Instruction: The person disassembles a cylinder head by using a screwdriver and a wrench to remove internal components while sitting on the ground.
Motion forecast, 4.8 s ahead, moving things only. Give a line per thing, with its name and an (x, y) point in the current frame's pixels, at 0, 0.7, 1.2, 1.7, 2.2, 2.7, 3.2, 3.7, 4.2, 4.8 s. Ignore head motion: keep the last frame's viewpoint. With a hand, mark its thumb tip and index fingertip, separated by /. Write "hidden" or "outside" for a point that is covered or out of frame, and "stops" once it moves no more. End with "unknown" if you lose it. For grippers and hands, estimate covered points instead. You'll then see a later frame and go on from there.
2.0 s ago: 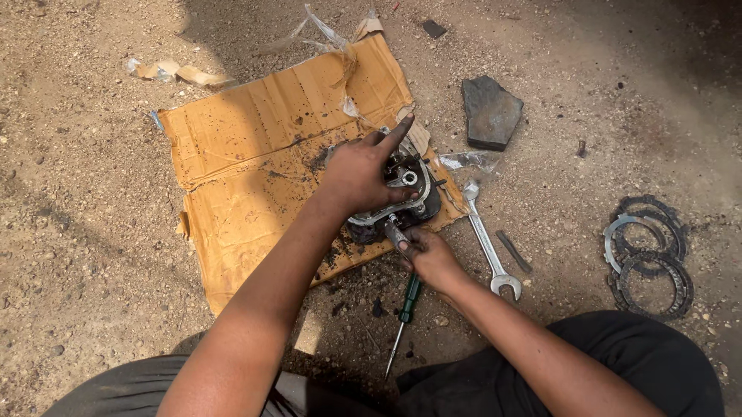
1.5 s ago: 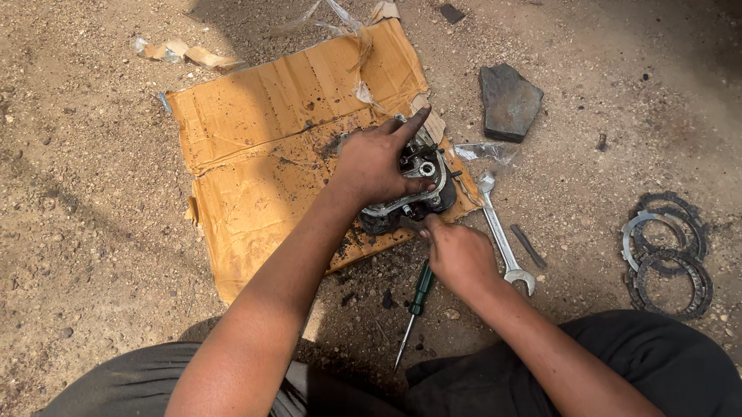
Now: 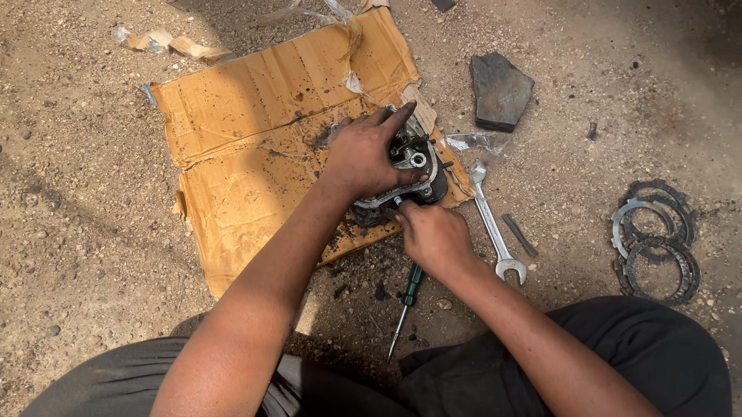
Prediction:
silver open-end wrench: (493, 224) (493, 224) (493, 224) (493, 224) (493, 224) (493, 224) (493, 224) (494, 229) (517, 224) (428, 186)
flat metal scraper blade: (392, 212) (419, 206) (404, 208) (387, 207) (390, 215) (384, 215) (370, 210) hidden hidden hidden
left hand: (423, 183)/(409, 101) (426, 185)/(412, 101) (429, 185)/(412, 102) (415, 161)/(404, 109) (393, 255)/(378, 225) (386, 231)/(382, 220) (384, 227)/(378, 208) (394, 222)/(382, 207) (394, 224)/(382, 209) (394, 230)/(384, 212)
right hand: (405, 219)/(408, 221) (438, 222)/(435, 209) (417, 221)/(418, 209) (395, 214)/(394, 210) (411, 218)/(409, 193) (392, 216)/(391, 198) (476, 200)/(487, 182) (486, 241)/(504, 227) (512, 239)/(529, 240) (464, 219)/(456, 208)

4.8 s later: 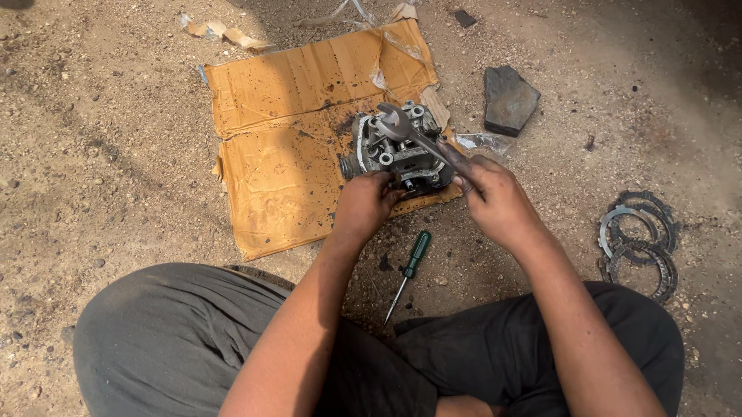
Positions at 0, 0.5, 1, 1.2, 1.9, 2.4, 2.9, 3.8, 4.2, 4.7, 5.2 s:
silver open-end wrench: (431, 146) (426, 164) (452, 148) (463, 134) (420, 170) (414, 193) (424, 187) (439, 183) (436, 189) (422, 191) (468, 167)
right hand: (462, 186)/(456, 178) (458, 212)/(448, 199) (464, 188)/(462, 176) (470, 180)/(470, 156) (448, 206)/(443, 198) (460, 218)/(427, 191) (458, 214)/(446, 195) (468, 215)/(459, 195) (467, 220)/(457, 200) (455, 237)/(443, 219) (474, 205)/(472, 190)

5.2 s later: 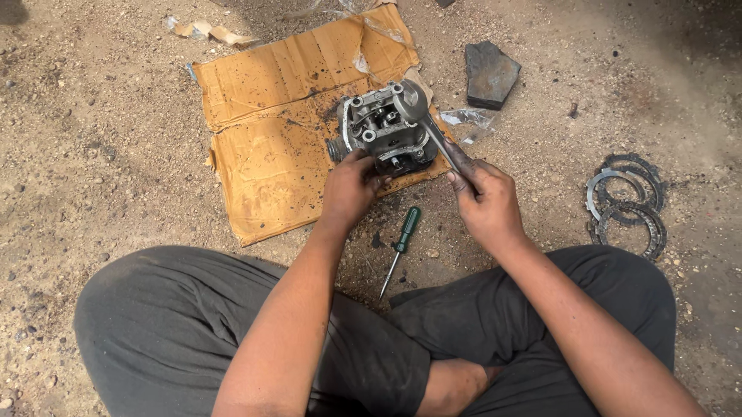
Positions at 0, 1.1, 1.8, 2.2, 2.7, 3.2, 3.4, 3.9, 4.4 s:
metal cylinder head: (384, 130) (384, 130) (384, 130) (384, 130) (384, 130) (379, 132) (374, 132) (382, 139) (374, 113)
silver open-end wrench: (436, 134) (415, 150) (437, 131) (487, 126) (470, 133) stops
flat metal scraper blade: hidden hidden hidden (325, 132) (401, 189) (427, 177) (443, 131) (444, 119) (456, 85)
left hand: (386, 179)/(377, 164) (380, 184)/(375, 166) (382, 184)/(373, 172) (351, 138)/(339, 153) (398, 200)/(395, 194) (355, 167)/(333, 139) (362, 157)/(326, 125) (331, 139)/(327, 152) (302, 98)/(326, 104)
right hand: (451, 176)/(449, 162) (440, 192)/(438, 187) (451, 179)/(449, 175) (485, 160)/(497, 129) (426, 194)/(414, 180) (448, 188)/(442, 188) (446, 144)/(438, 157) (442, 128)/(432, 134) (457, 96)/(447, 100)

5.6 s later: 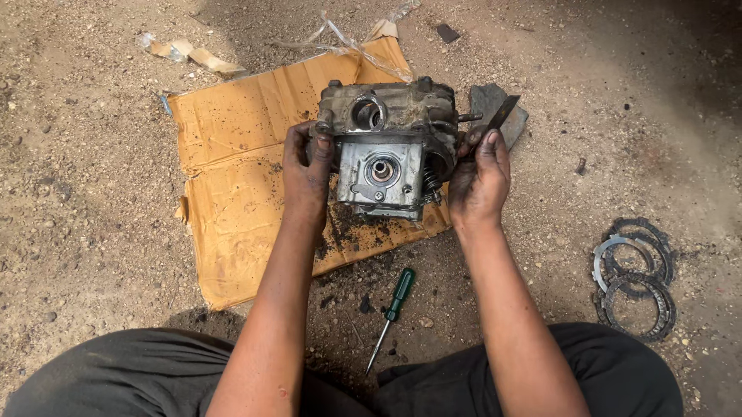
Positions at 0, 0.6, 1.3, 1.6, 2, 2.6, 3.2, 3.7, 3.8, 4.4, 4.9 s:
metal cylinder head: (388, 145) (396, 141) (383, 149) (387, 178) (390, 181) (414, 185) (361, 196) (331, 204) (308, 199) (83, 173) (108, 183)
flat metal scraper blade: (499, 119) (516, 110) (495, 126) (491, 144) (491, 135) (653, 75) (493, 130) (448, 146) (455, 155) (524, 93) hidden
flattened brown cardboard sheet: (290, 171) (290, 171) (290, 171) (290, 171) (290, 171) (290, 171) (290, 171) (290, 171) (322, 154) (322, 151) (370, 40)
left hand: (326, 137)/(325, 139) (343, 142)/(334, 132) (332, 135)/(328, 171) (338, 161)/(334, 208) (340, 170)/(339, 201) (367, 228)/(380, 218) (320, 231)/(300, 160) (309, 233)/(282, 194) (285, 222)/(263, 182) (101, 224)/(22, 215) (119, 218)/(45, 206)
right hand: (492, 137)/(477, 141) (507, 132)/(496, 138) (498, 134)/(482, 141) (487, 154)/(481, 156) (485, 149)/(477, 150) (632, 127)/(610, 152) (493, 142)/(481, 151) (453, 160)/(460, 155) (452, 168)/(463, 170) (487, 130)/(511, 109) outside

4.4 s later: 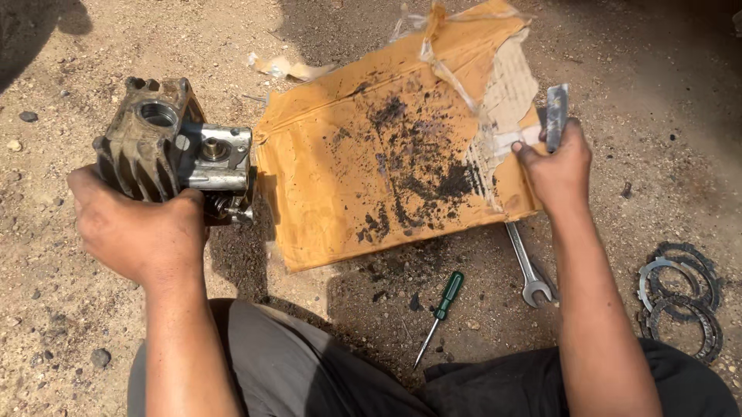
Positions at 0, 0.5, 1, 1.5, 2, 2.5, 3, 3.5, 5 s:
metal cylinder head: (172, 151) (187, 162) (195, 166) (208, 172) (211, 176) (229, 187) (250, 187) (273, 194) (287, 188)
flat metal scraper blade: (556, 116) hidden hidden hidden (509, 157) (484, 180) (457, 204) (429, 230) hidden
flattened brown cardboard sheet: (394, 145) (442, 55) (424, 78) (455, 43) (382, 140) (382, 136) (394, 121) (385, 127) (385, 127)
left hand: (173, 200)/(114, 183) (186, 197)/(128, 178) (201, 190)/(138, 182) (202, 199)/(148, 179) (204, 201)/(161, 179) (221, 196)/(181, 181) (247, 197)/(209, 173) (282, 192)/(256, 163) (301, 195)/(274, 154)
right hand: (519, 147)/(543, 130) (676, 20)/(675, 5) (640, 6)/outside (592, 33)/(625, 9) (505, 149)/(509, 154) (375, 248)/(372, 230) (379, 227)/(389, 213) (437, 237)/(436, 209) (560, 147)/(596, 143)

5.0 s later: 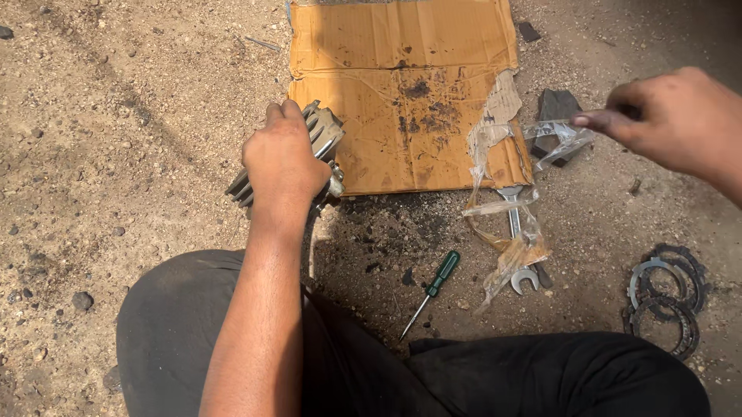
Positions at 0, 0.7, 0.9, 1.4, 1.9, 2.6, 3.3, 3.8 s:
metal cylinder head: (299, 156) (318, 150) (345, 143) (425, 170) (357, 159) (366, 158) (397, 189) (408, 170)
flat metal scraper blade: hidden (432, 220) (429, 247) hidden hidden (446, 177) (525, 149) (454, 173)
flattened brown cardboard sheet: (406, 98) (429, 148) (425, 176) (447, 160) stops
left hand: (313, 165)/(288, 119) (300, 158)/(270, 121) (327, 157)/(300, 116) (401, 191)/(422, 134) (320, 179)/(301, 113) (366, 174)/(364, 136) (385, 153)/(340, 126) (443, 174)/(413, 121)
right hand: (581, 135)/(615, 135) (447, 237)/(435, 215) (440, 270)/(431, 245) (522, 215)/(512, 186) (516, 200)/(505, 187) (447, 169)/(439, 166) (521, 153)/(513, 154) (466, 183)/(461, 169)

